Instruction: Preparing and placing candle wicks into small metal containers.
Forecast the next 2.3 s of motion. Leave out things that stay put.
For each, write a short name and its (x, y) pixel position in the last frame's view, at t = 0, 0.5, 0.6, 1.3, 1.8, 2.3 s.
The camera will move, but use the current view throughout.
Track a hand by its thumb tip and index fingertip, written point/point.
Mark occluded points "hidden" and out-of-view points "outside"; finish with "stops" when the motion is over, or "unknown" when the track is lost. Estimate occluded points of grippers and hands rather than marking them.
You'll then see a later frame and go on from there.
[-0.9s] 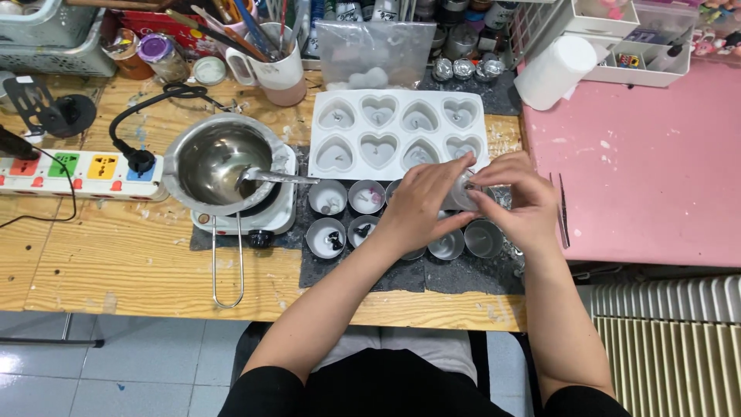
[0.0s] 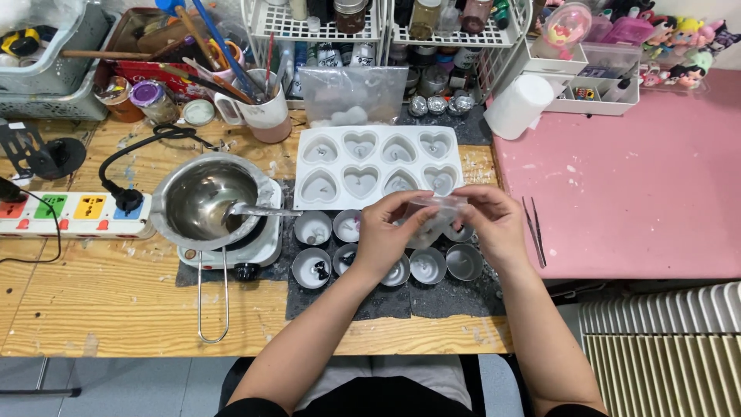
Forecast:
small clear zip bag: (433, 220) (433, 218) (434, 218) (436, 220) (441, 212) (508, 168)
left hand: (432, 212)/(430, 194) (430, 208)/(433, 201) (430, 208)/(433, 203) (436, 214)/(440, 209) (430, 201)/(441, 195) (432, 209)/(429, 197)
right hand: (461, 206)/(460, 192) (451, 208)/(448, 205) (450, 207)/(449, 206) (452, 215)/(452, 213) (464, 208)/(459, 205) (527, 154)/(527, 148)

